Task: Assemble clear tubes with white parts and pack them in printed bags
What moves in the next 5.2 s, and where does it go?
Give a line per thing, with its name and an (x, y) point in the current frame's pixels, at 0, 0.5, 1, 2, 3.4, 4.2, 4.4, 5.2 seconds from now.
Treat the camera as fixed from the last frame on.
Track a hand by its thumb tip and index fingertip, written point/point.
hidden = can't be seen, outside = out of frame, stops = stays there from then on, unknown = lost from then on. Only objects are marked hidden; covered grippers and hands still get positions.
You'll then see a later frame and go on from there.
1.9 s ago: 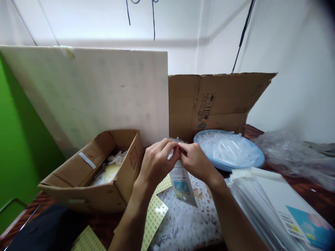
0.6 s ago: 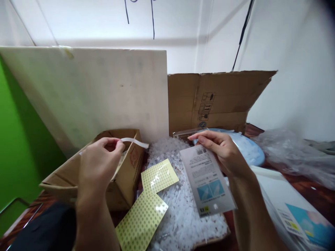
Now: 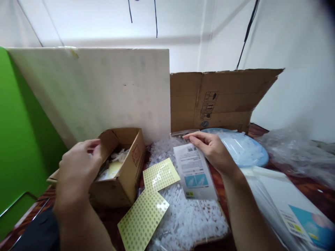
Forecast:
clear printed packaging bag: (193, 169) (175, 145) (179, 146) (175, 119) (183, 118) (180, 121) (179, 121) (181, 136)
left hand: (103, 146)/(104, 143) (174, 135)/(174, 134) (175, 137)/(170, 133) (170, 136)/(168, 133) (174, 135)/(168, 128) (174, 137)/(174, 138) (167, 134)/(173, 140) (169, 136)/(168, 131)
right hand: (189, 137)/(184, 138) (187, 129)/(186, 127) (188, 132)/(188, 135) (190, 133)/(194, 135) (198, 130)/(201, 141) (196, 135)/(200, 144) (196, 136)/(200, 144) (190, 137)/(190, 149)

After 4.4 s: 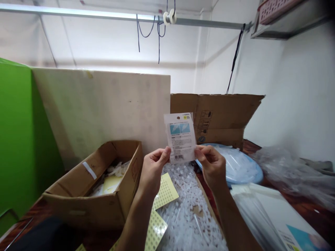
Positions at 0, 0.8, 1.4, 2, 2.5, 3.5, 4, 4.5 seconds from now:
clear printed packaging bag: (181, 138) (182, 151) (183, 149) hidden hidden hidden hidden hidden
clear tube with white tip: hidden hidden hidden hidden hidden (170, 154) (164, 159) hidden
clear tube with white tip: hidden hidden hidden hidden hidden (193, 164) (185, 179) (187, 175)
left hand: (171, 149)/(175, 155) (170, 151)/(170, 146) (178, 164)/(190, 161) (153, 147)/(154, 161) (191, 192)/(187, 192) (166, 169)/(173, 156) (172, 157)/(167, 169) unknown
right hand: (196, 152)/(200, 159) (190, 153)/(190, 164) (191, 149)/(190, 159) (279, 153)/(265, 162) (219, 165)/(221, 170) (190, 165)/(191, 166) (189, 184)/(186, 183) (188, 179)/(185, 179)

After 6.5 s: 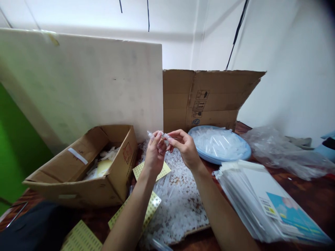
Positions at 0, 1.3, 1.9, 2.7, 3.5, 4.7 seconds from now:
clear tube with white tip: (152, 137) (163, 144) (170, 155) (174, 153) (161, 141) (168, 149)
clear tube with white tip: (167, 138) (172, 138) (180, 145) (189, 142) stops
left hand: (163, 133)/(162, 137) (174, 145)/(174, 146) (174, 159)/(171, 160) (177, 157)/(172, 159) (170, 140)/(167, 143) (161, 149)/(170, 147)
right hand: (168, 139)/(169, 137) (171, 138)/(172, 150) (176, 135)/(173, 144) (184, 131)/(181, 143) (185, 131)/(182, 136) (185, 129)/(182, 134)

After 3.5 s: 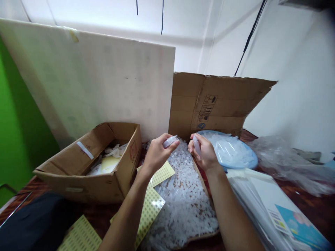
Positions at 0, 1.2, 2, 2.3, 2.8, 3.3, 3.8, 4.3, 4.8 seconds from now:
clear tube with white tip: (170, 142) (176, 150) (172, 146) (169, 145) (170, 145) (172, 147) (172, 147) (170, 146) (170, 145)
clear tube with white tip: (197, 145) (196, 144) (198, 146) (199, 145) (204, 141) (207, 137) (209, 136) (202, 139) (201, 140)
left hand: (179, 142)/(176, 144) (169, 150)/(178, 148) (166, 148)/(173, 141) (167, 146)/(170, 140) stops
right hand: (195, 133)/(192, 138) (196, 132)/(192, 136) (196, 132)/(192, 138) (199, 132)/(196, 137) (205, 133)/(201, 137) (211, 130)/(210, 132) (213, 129)/(210, 127) (205, 131)/(199, 133) (201, 133)/(196, 135)

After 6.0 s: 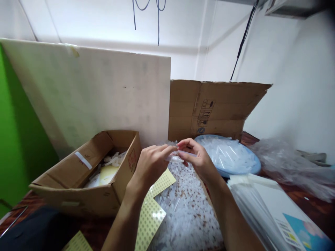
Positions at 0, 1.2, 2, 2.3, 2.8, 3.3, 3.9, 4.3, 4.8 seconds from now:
clear tube with white tip: (171, 159) (159, 149) (162, 151) (158, 149) (161, 146) (160, 148) (167, 150) (180, 151) (188, 150)
clear tube with white tip: (186, 153) (182, 145) (180, 152) (173, 151) (183, 148) (189, 143) (173, 148) (181, 145) (192, 148)
left hand: (168, 154)/(177, 152) (170, 140)/(166, 160) (172, 142)/(166, 162) (168, 141)/(163, 161) (174, 141)/(170, 157) (158, 136)/(171, 144) (158, 137)/(174, 134) unknown
right hand: (178, 151)/(179, 147) (187, 147)/(188, 141) (186, 142)/(182, 145) (178, 150)/(176, 157) (178, 150)/(179, 147) (187, 140)/(189, 144) (174, 152)/(171, 147) (178, 147)/(177, 145) (193, 139)/(191, 144)

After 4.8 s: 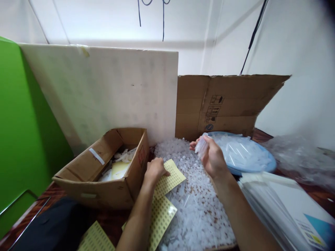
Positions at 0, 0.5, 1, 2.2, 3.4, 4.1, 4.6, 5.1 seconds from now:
clear tube with white tip: (199, 146) (195, 143) (199, 146) (199, 148) (192, 150) (195, 150) (201, 147) (198, 149)
clear tube with white tip: (203, 144) (197, 143) (201, 148) (201, 149) (194, 152) (198, 152) (204, 147) (200, 151)
small yellow sticker sheet: (167, 178) (170, 176) (188, 159) (195, 160) (195, 152) (195, 153) (192, 168) (192, 167)
left hand: (169, 175)/(166, 168) (170, 171)/(168, 163) (184, 150)/(184, 145) (184, 146)/(186, 147) (190, 147)/(190, 152) (191, 147)/(189, 139) (183, 147)/(183, 144) (185, 145)/(182, 137)
right hand: (203, 135)/(201, 140) (191, 144)/(190, 146) (188, 148)/(189, 153) (187, 150)/(187, 152) (186, 149)/(183, 153) (185, 151)/(187, 156) (197, 145)/(191, 151) (187, 151)/(187, 155)

